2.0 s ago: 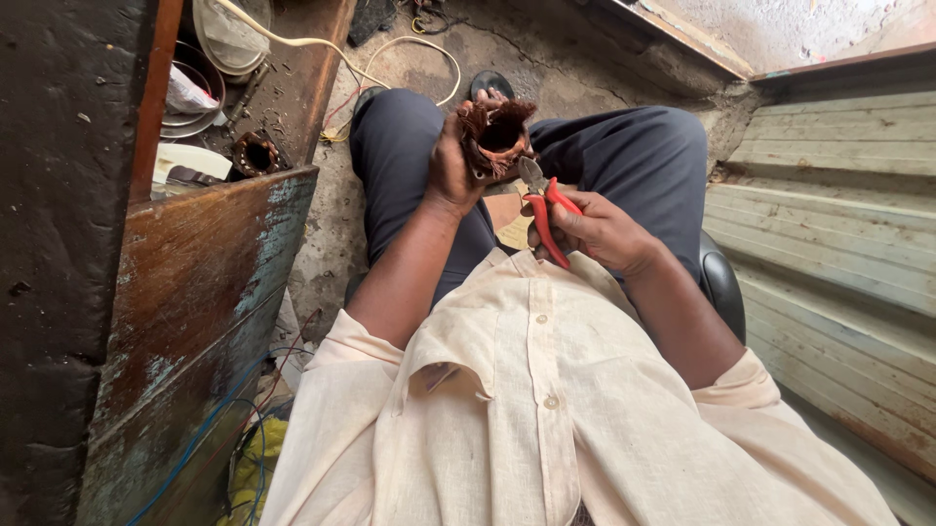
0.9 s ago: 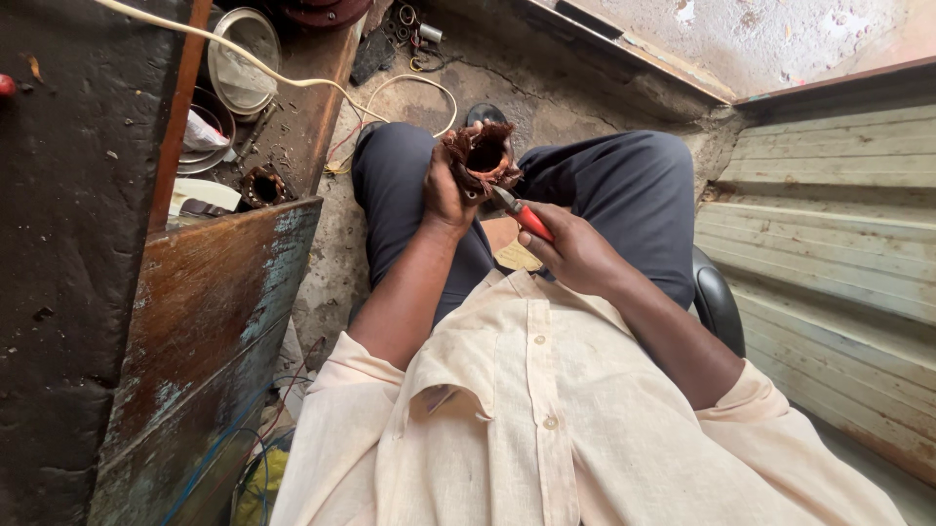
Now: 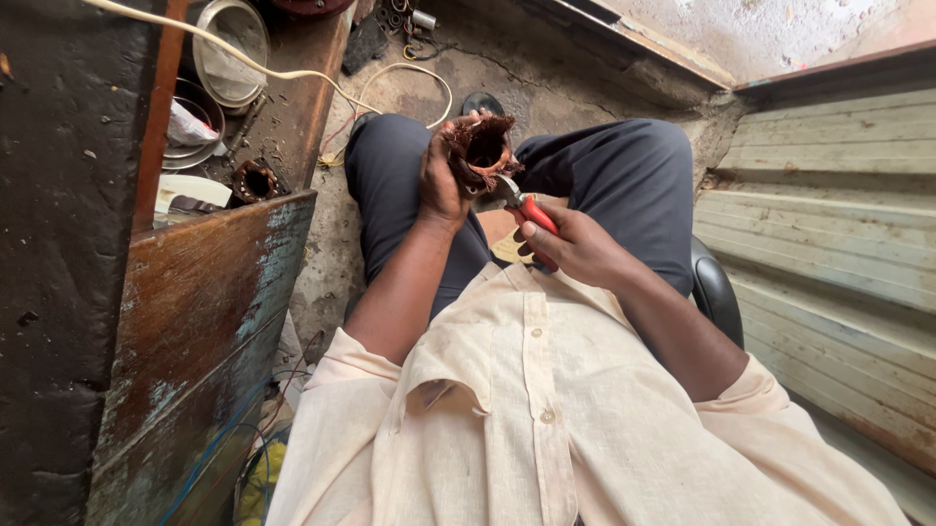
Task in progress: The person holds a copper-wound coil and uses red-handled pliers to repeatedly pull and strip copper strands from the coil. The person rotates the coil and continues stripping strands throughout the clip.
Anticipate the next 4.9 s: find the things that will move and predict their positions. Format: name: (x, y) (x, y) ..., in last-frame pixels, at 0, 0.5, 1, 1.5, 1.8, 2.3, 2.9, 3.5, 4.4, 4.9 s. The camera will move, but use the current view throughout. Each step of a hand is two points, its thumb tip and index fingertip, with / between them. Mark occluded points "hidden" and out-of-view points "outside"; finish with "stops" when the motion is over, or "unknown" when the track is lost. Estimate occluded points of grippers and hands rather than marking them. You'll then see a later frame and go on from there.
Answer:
copper-wound stator coil: (481, 150) (472, 151) (473, 145) (485, 123) (503, 123) (528, 126) (510, 143) (523, 148) (529, 157) (521, 152)
red-handled pliers: (528, 212) (519, 215) (520, 214) (532, 196) (538, 204) (542, 207) (553, 224) (555, 219) (556, 224) (543, 219)
left hand: (438, 127)/(473, 121) (438, 123)/(477, 120) (442, 110)/(486, 114) (444, 88)/(480, 90) (469, 85)/(510, 87) (500, 83)/(546, 92) (475, 111)/(513, 111) (491, 114)/(532, 115) (504, 118)/(534, 118) (486, 117)/(529, 119)
right hand: (523, 227)/(514, 219) (515, 230)/(508, 224) (514, 226)/(499, 229) (516, 222)/(512, 212) (519, 230)/(518, 212) (528, 220)/(537, 194) (548, 243)/(545, 211) (547, 237)/(546, 228) (556, 235)/(539, 238) (528, 243)/(528, 233)

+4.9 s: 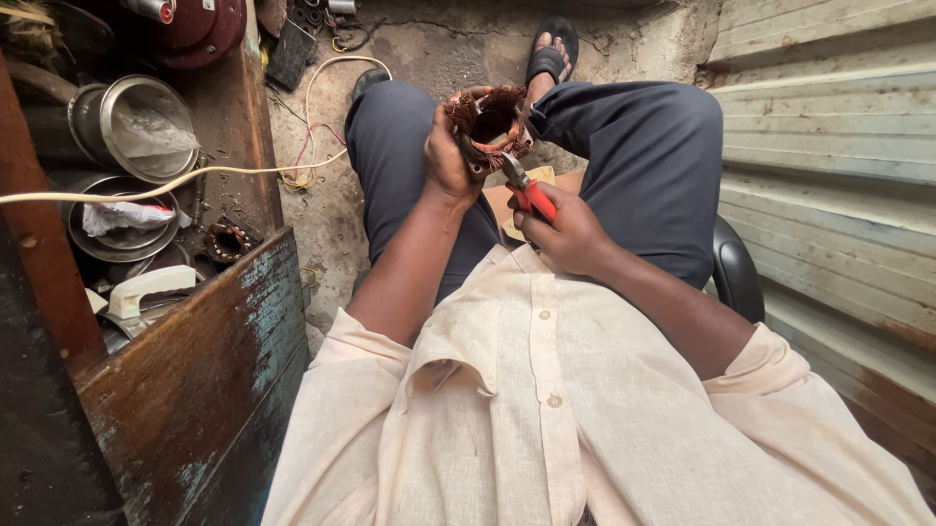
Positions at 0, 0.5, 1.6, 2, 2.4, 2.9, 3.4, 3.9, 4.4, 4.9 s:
copper-wound stator coil: (490, 126) (492, 127) (500, 129) (483, 124) (493, 127) (497, 128) (515, 122) (567, 120) (591, 131) (595, 125)
red-handled pliers: (528, 190) (525, 190) (537, 191) (522, 185) (525, 190) (531, 189) (554, 184) (582, 193) (586, 206) (594, 203)
left hand: (445, 98)/(490, 89) (447, 101)/(494, 91) (459, 100)/(486, 89) (441, 102)/(485, 89) (449, 94)/(498, 89) (449, 100)/(494, 91) (463, 94)/(501, 83) (525, 82)/(551, 62) (547, 79)/(598, 74) (543, 73)/(607, 70)
right hand: (517, 219)/(515, 208) (515, 206)/(512, 188) (527, 208)/(519, 208) (511, 213)/(505, 200) (514, 210)/(509, 196) (518, 206)/(511, 195) (542, 199)/(531, 173) (571, 212)/(555, 190) (554, 233)/(555, 207) (568, 222)/(559, 194)

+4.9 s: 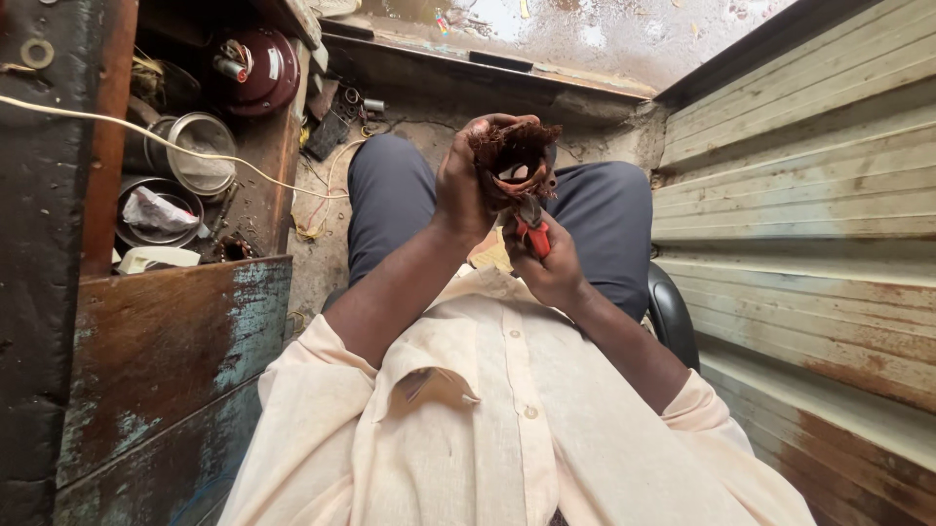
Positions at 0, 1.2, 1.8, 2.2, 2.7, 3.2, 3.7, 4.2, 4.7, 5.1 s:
copper-wound stator coil: (516, 161) (481, 179) (488, 181) (486, 182) (486, 182) (487, 186) (484, 184) stops
red-handled pliers: (532, 231) (514, 220) (517, 221) (519, 223) (515, 226) (518, 231) (514, 227) stops
left hand: (470, 122)/(521, 121) (441, 166)/(477, 155) (448, 167)/(477, 158) (449, 169)/(476, 159) (448, 169)/(476, 159) (447, 171)/(476, 161) (444, 169)/(473, 160) (436, 164)/(469, 156) stops
right hand: (514, 249)/(503, 224) (506, 241)/(498, 231) (506, 239)/(502, 237) (510, 240)/(509, 242) (499, 246)/(495, 232) (504, 251)/(502, 246) (499, 240)/(489, 230) (505, 240)/(500, 239) stops

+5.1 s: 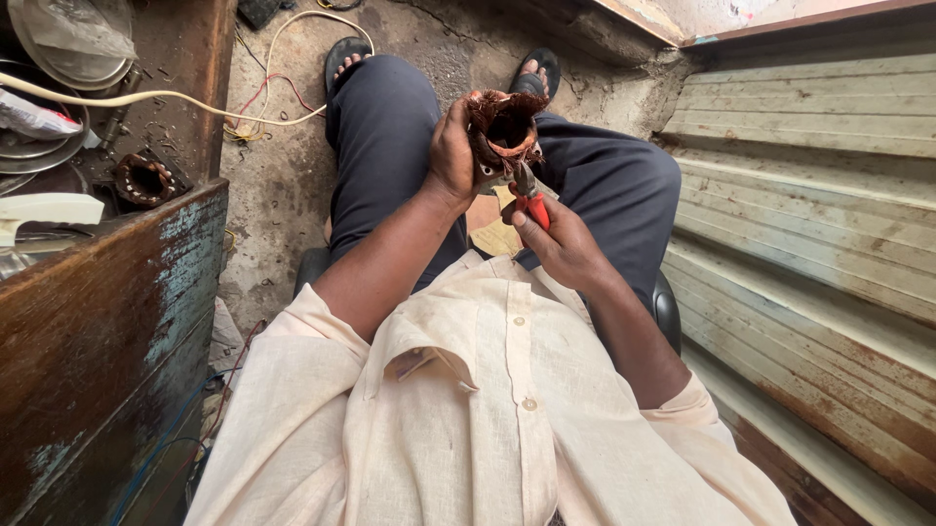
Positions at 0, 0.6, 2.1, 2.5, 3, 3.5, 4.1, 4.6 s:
right hand: (514, 215)/(509, 212) (500, 214)/(499, 203) (516, 218)/(512, 214) (512, 215)/(509, 206) (498, 208)/(499, 202) (504, 206)/(501, 195) stops

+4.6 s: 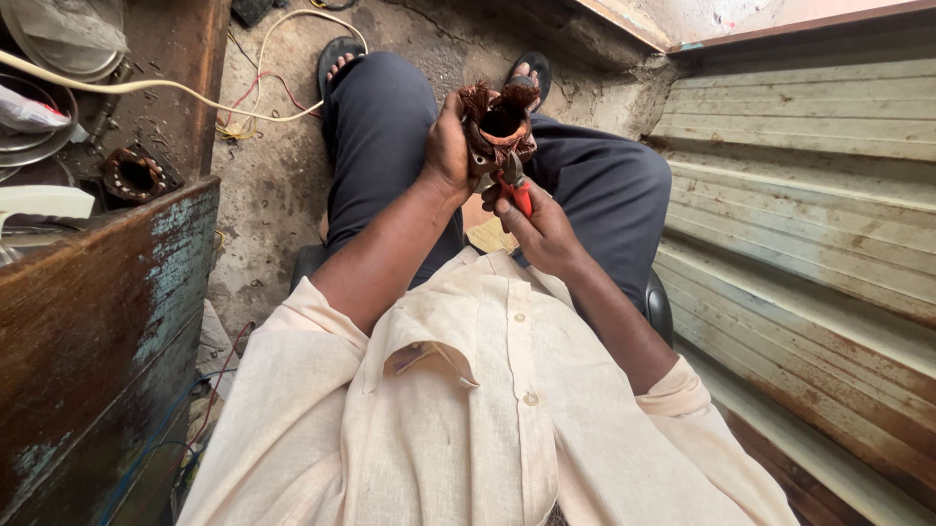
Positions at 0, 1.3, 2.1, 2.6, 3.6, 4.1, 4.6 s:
copper-wound stator coil: (499, 127) (498, 125) (498, 123) (500, 125) (508, 142) (488, 108) (486, 102)
red-handled pliers: (516, 191) (520, 188) (527, 188) (527, 189) (516, 203) (489, 193) (519, 213)
left hand: (455, 91)/(494, 94) (454, 88)/(491, 92) (451, 91)/(487, 91) (455, 90)/(490, 92) (472, 100)/(512, 115) (466, 59)/(496, 78) (462, 40)/(504, 59)
right hand: (499, 202)/(488, 186) (502, 203)/(496, 194) (509, 204)/(509, 198) (512, 203)/(506, 203) (499, 202)/(498, 184) (481, 205)/(487, 187) (502, 220)/(511, 197)

